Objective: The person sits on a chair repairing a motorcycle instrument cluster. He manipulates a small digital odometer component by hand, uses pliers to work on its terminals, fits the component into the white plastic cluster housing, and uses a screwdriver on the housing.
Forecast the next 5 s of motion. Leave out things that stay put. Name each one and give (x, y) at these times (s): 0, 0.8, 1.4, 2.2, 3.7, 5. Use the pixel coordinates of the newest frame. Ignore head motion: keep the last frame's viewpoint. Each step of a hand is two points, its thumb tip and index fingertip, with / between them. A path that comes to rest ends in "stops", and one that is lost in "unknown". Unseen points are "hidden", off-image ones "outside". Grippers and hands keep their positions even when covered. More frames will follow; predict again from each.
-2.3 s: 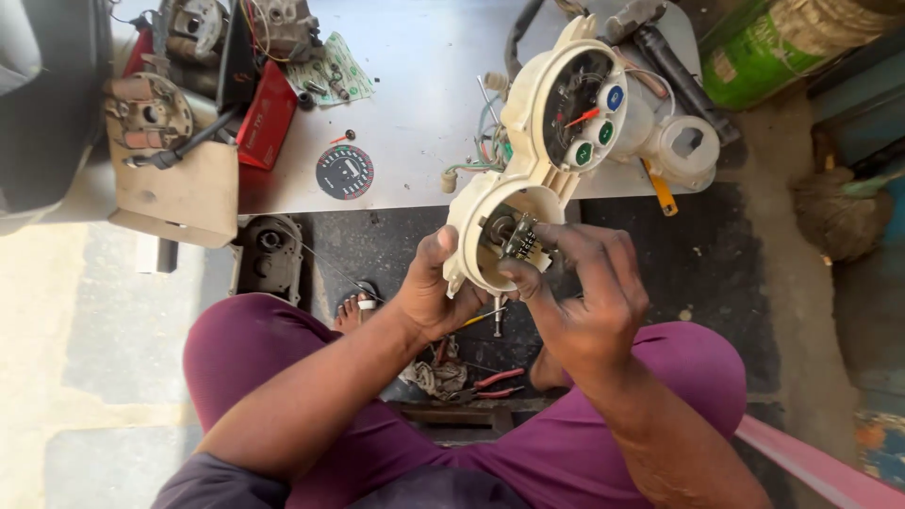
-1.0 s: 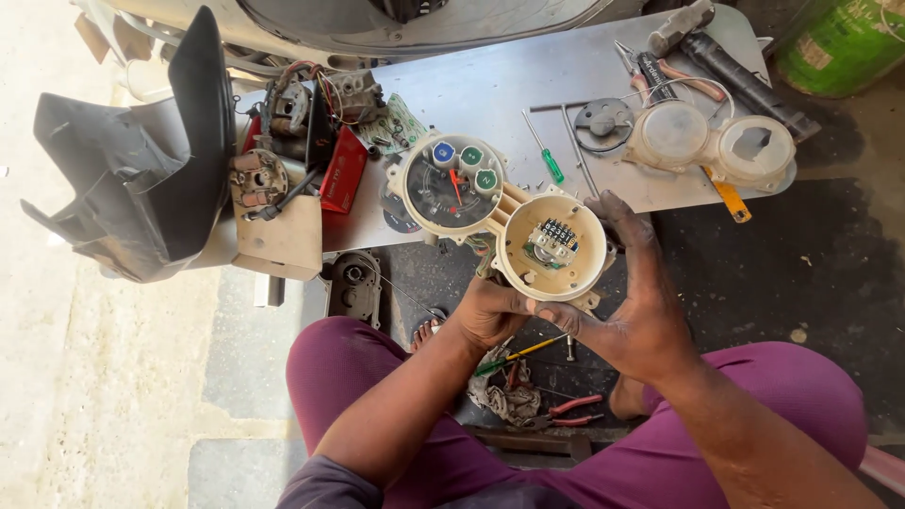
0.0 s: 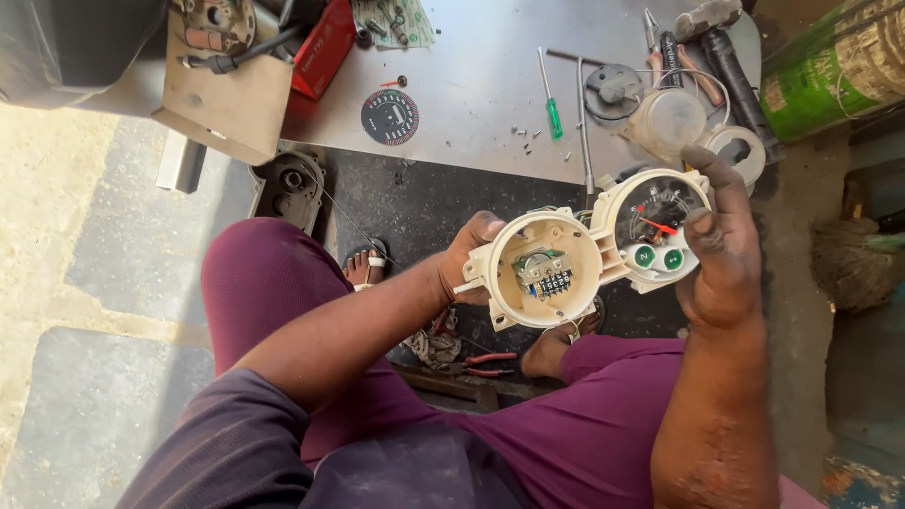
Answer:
white plastic instrument cluster housing: (597, 252) (610, 226) (594, 231) (579, 224) (609, 227) (664, 286)
small odometer mechanism with number wheels: (543, 276) (553, 230) (562, 249) (566, 236) (567, 239) hidden
left hand: (499, 224)/(585, 227) (541, 206)/(547, 186) (545, 224)/(543, 196) (549, 223)/(545, 194) (552, 254)/(559, 193) (562, 360)/(610, 360)
right hand: (710, 222)/(694, 158) (694, 208)/(728, 177) (557, 265)/(566, 227) (579, 239)/(583, 212) (574, 266)/(591, 208) (617, 371)/(643, 385)

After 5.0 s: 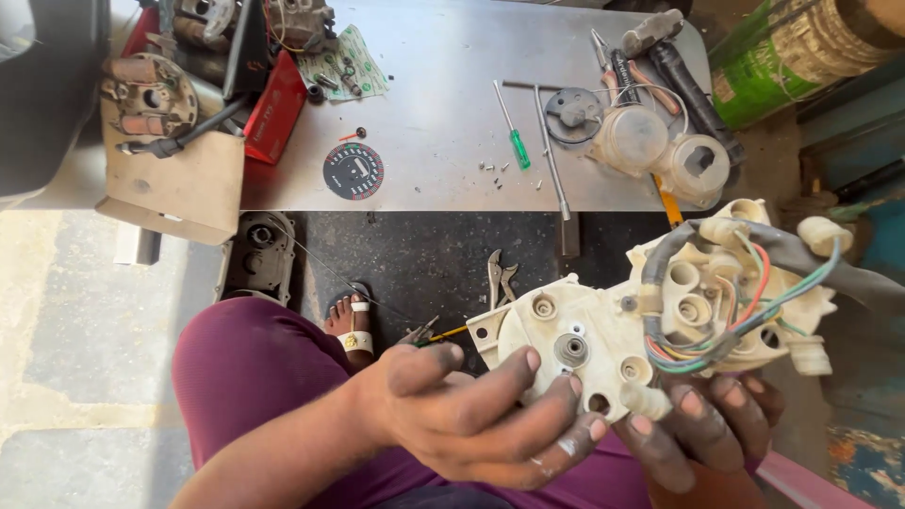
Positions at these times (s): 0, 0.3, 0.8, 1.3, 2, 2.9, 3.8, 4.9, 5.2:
white plastic instrument cluster housing: (643, 318) (646, 343) (661, 362) (646, 328) (622, 268) (611, 306) (591, 320) (586, 295) (581, 251)
left hand: (546, 418)/(596, 420) (536, 412)/(581, 430) (546, 410)/(592, 442) (463, 369)/(467, 241) (524, 345)/(543, 289) (497, 322)/(507, 293) (472, 346)/(486, 321) (473, 289)/(488, 279) (521, 277)/(527, 260)
right hand: (606, 403)/(634, 419) (598, 439)/(602, 436) (631, 447)/(615, 450) (633, 398)/(645, 392) (588, 344)/(600, 347) (572, 372)/(593, 364) (565, 379)/(568, 380) (572, 362)/(588, 352) (593, 299)/(604, 235)

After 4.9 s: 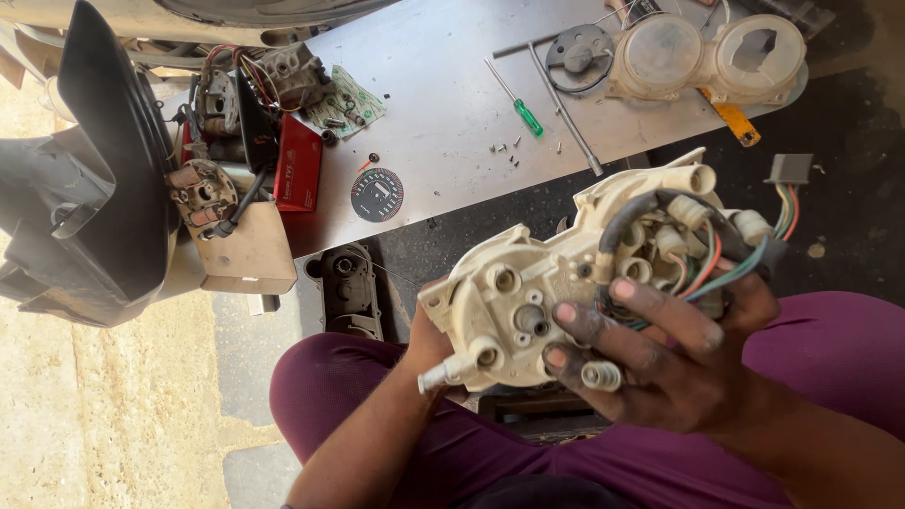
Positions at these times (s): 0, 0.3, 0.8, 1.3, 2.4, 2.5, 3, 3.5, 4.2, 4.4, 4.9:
white plastic instrument cluster housing: (583, 280) (565, 234) (591, 187) (553, 190) (601, 259) (604, 257) (605, 254) (335, 141) (305, 156) (306, 157) (437, 166)
left hand: (479, 295)/(496, 279) (517, 273)/(525, 252) (503, 206)/(551, 209) (493, 210)/(533, 205) (504, 358)/(524, 239) (502, 361)/(521, 240) (499, 343)/(520, 234) (288, 216)/(306, 169) (258, 227)/(274, 188) (257, 222)/(270, 184) (392, 220)/(397, 173)
right hand: (557, 366)/(552, 360) (582, 287)/(563, 220) (595, 208)/(568, 118) (564, 257)/(540, 176) (539, 340)/(531, 329) (539, 335)/(530, 326) (539, 330)/(530, 320) (607, 168)/(616, 139) (518, 142)/(530, 122) (554, 100)/(562, 79) (512, 203)/(530, 173)

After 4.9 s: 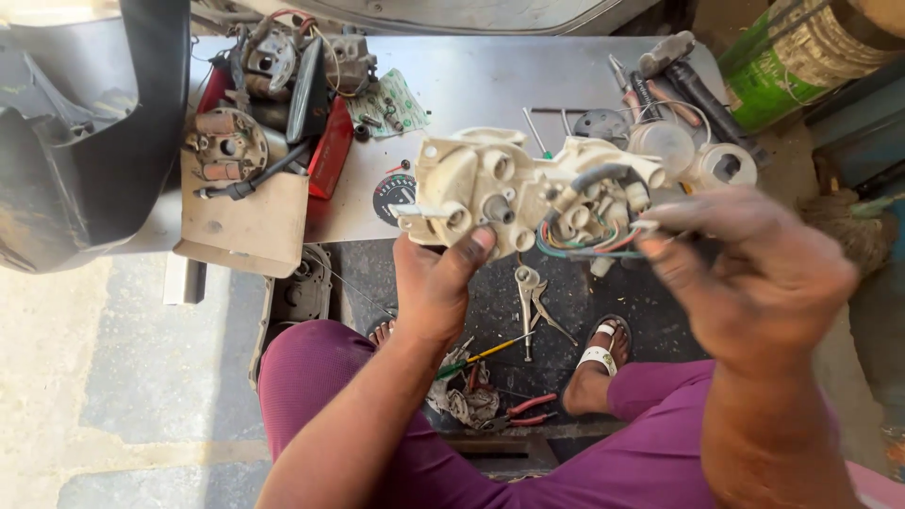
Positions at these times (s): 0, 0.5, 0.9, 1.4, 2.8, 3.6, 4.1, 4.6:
white plastic instrument cluster housing: (530, 195) (534, 208) (535, 211) (538, 213) (558, 223) (526, 210) (380, 149) (454, 168)
small metal screw: (643, 226) (556, 219) hidden hidden hidden hidden hidden hidden
left hand: (480, 232)/(475, 192) (510, 253)/(507, 216) (521, 256)/(513, 218) (526, 272)/(511, 216) (553, 287)/(510, 202) (524, 275)/(479, 189) (325, 193)/(331, 173) (397, 190)/(410, 170)
right hand: (650, 237)/(670, 216) (575, 239)/(575, 216) (565, 246)/(561, 228) (577, 250)/(577, 228) (592, 243)/(577, 237) (565, 214)/(554, 227) (517, 191)/(523, 179) (655, 137)/(661, 116)

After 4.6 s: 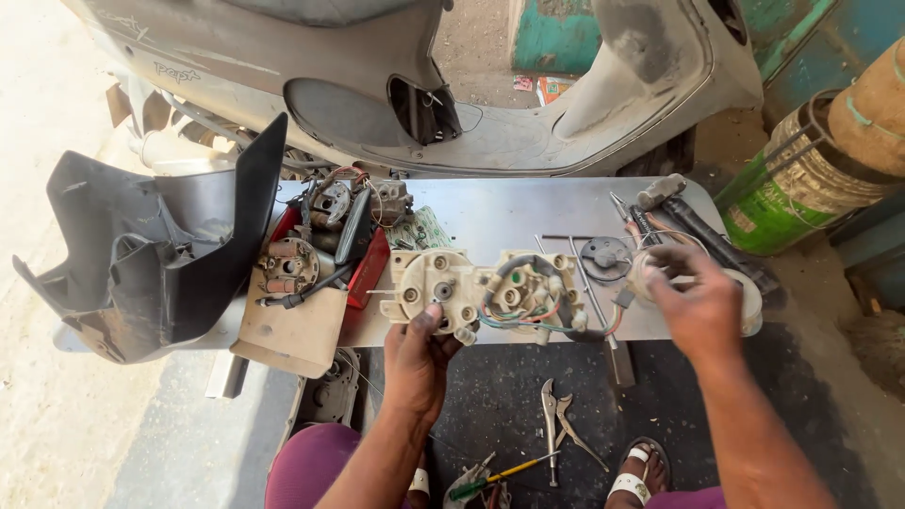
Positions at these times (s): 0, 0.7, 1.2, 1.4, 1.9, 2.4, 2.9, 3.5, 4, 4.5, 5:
white plastic instrument cluster housing: (478, 291) (558, 328) (541, 326) (535, 326) (537, 330) stops
small metal screw: hidden (559, 366) hidden hidden hidden hidden hidden (542, 353) stops
left hand: (431, 308)/(442, 291) (524, 354)/(528, 326) (536, 362)/(534, 327) (536, 365)/(534, 326) (537, 367)/(534, 324) (539, 367)/(535, 325) (542, 369)/(536, 330) (542, 372)/(540, 337) stops
right hand: (649, 271)/(653, 255) (569, 370)/(567, 348) (554, 361)/(547, 344) (553, 358)/(548, 341) (548, 358)/(550, 345) (542, 357)/(549, 343) (542, 355)/(557, 346) (538, 365)/(554, 349) (543, 363)/(557, 346) (541, 368)/(559, 349) (540, 371)/(558, 351)

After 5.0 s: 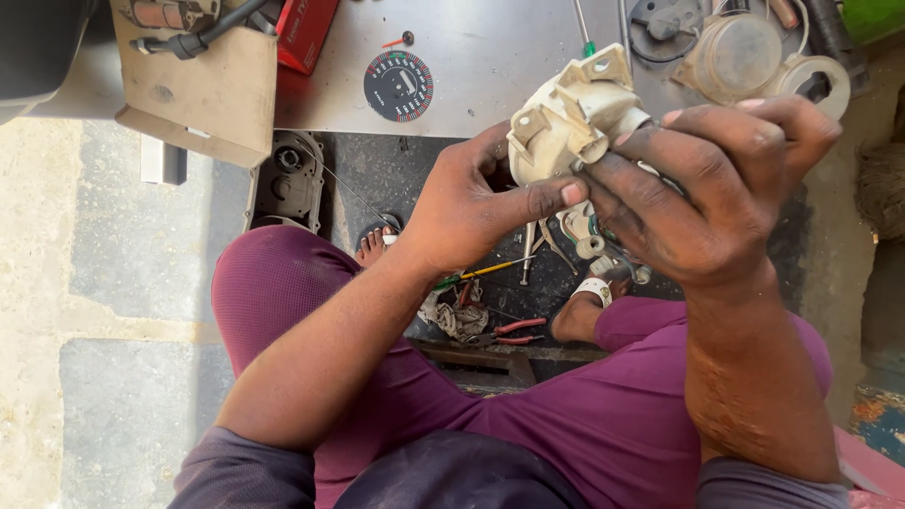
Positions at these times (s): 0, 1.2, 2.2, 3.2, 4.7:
white plastic instrument cluster housing: (580, 130) (436, 131) (468, 153) (465, 140) (408, 127)
long yellow screwdriver with green handle: (481, 271) (488, 291) (816, 320) (706, 362) (599, 332)
left hand: (572, 195)/(568, 138) (386, 106)/(380, 97) (414, 98)/(424, 34) (433, 109)/(434, 43) (386, 64)/(403, 54)
right hand: (568, 191)/(605, 163) (466, 312)/(453, 297) (844, 379)/outside (777, 443)/(886, 426) (668, 411)/(685, 339)

